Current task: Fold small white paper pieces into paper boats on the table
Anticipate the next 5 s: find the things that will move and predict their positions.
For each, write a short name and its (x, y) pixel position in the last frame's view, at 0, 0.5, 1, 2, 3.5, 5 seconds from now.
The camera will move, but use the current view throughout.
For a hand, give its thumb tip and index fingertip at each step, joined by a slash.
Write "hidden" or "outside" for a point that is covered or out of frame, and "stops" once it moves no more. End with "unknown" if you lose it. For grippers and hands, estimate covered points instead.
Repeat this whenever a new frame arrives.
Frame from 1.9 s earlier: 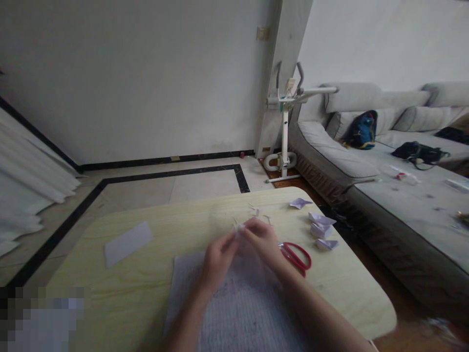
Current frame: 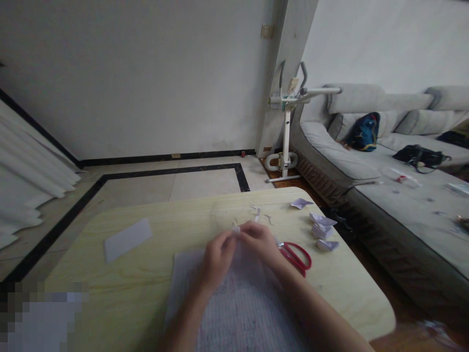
left hand: (236, 237)/(240, 234) (241, 239)/(243, 239) (239, 236)/(240, 239) (232, 230)/(233, 235) (230, 230)/(232, 245) (229, 230)/(229, 245)

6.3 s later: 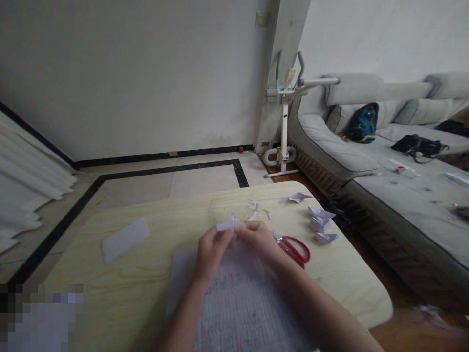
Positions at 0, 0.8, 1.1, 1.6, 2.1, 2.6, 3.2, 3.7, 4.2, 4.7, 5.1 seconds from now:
left hand: (231, 229)/(231, 236) (221, 225)/(226, 241) (221, 225)/(224, 243) (225, 227)/(227, 243) (227, 228)/(228, 238) (224, 227)/(226, 241) (232, 234)/(233, 221) (233, 231)/(235, 225) (233, 235)/(235, 223) (236, 234)/(233, 220) (236, 235)/(229, 220)
right hand: (235, 228)/(236, 240) (236, 228)/(239, 240) (237, 227)/(239, 239) (237, 225)/(239, 239) (240, 222)/(238, 233) (237, 224)/(238, 236) (240, 225)/(245, 234) (236, 227)/(238, 221) (238, 231)/(232, 223) (241, 231)/(235, 228) (241, 230)/(236, 229)

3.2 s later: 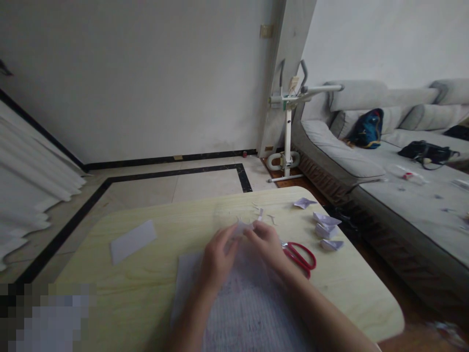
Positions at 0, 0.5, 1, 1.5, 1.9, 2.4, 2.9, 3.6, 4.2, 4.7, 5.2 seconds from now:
left hand: (237, 238)/(238, 225) (238, 235)/(240, 229) (238, 239)/(240, 227) (241, 238)/(238, 224) (240, 239)/(234, 224) (242, 243)/(240, 225) (237, 241)/(239, 229) (233, 238)/(237, 233) (233, 234)/(237, 230) (241, 238)/(240, 230) (234, 239)/(241, 235)
right hand: (245, 229)/(250, 239) (242, 231)/(243, 225) (243, 235)/(237, 227) (246, 235)/(240, 233) (246, 234)/(241, 233) (243, 234)/(241, 231) (249, 240)/(249, 238) (248, 241)/(244, 235) (242, 237)/(238, 232) (247, 235)/(240, 237) (248, 237)/(242, 241)

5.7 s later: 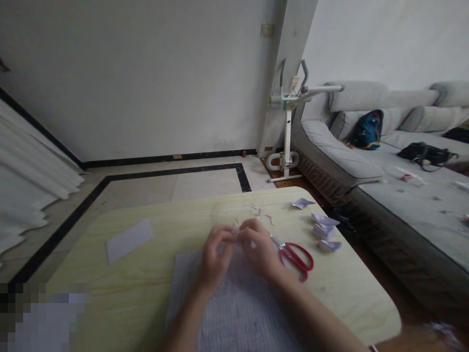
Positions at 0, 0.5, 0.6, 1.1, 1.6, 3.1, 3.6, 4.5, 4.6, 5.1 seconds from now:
left hand: (231, 242)/(236, 243) (231, 240)/(233, 239) (232, 237)/(232, 232) (236, 236)/(234, 229) (231, 232)/(229, 229) (232, 237)/(235, 234) (234, 238)/(236, 236) (235, 234)/(235, 232) (234, 234)/(234, 234) (225, 229)/(226, 229)
right hand: (243, 238)/(237, 243) (241, 242)/(234, 245) (242, 240)/(235, 244) (245, 242)/(239, 227) (236, 238)/(236, 230) (242, 235)/(240, 225) (241, 236)/(240, 223) (242, 234)/(241, 227) (243, 235)/(239, 225) (242, 234)/(238, 233)

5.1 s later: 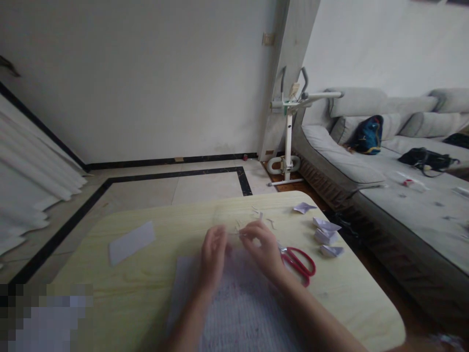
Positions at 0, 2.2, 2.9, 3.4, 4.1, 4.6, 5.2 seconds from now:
right hand: (244, 237)/(240, 236) (241, 238)/(238, 235) (240, 234)/(243, 237) (240, 236)/(240, 245) (243, 233)/(241, 240) (244, 231)/(243, 238) (245, 229)/(243, 237)

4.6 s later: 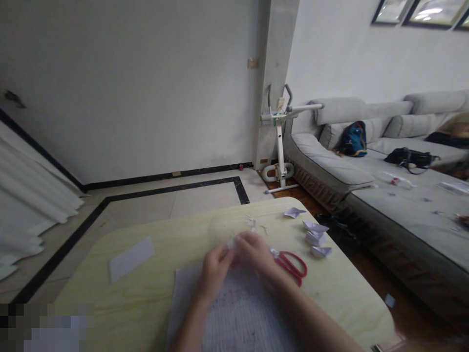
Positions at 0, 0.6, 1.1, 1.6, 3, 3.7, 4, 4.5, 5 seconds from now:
left hand: (236, 249)/(238, 252) (234, 248)/(237, 256) (227, 244)/(229, 246) (225, 243)/(230, 248) (227, 245)/(227, 243) (229, 252)/(229, 237) stops
right hand: (237, 239)/(237, 246) (238, 237)/(237, 244) (235, 246)/(231, 238) (232, 248)/(229, 248) (236, 241)/(233, 238) (241, 241)/(239, 245) (238, 243)/(235, 244) (239, 243)/(237, 246) (240, 244)/(239, 246)

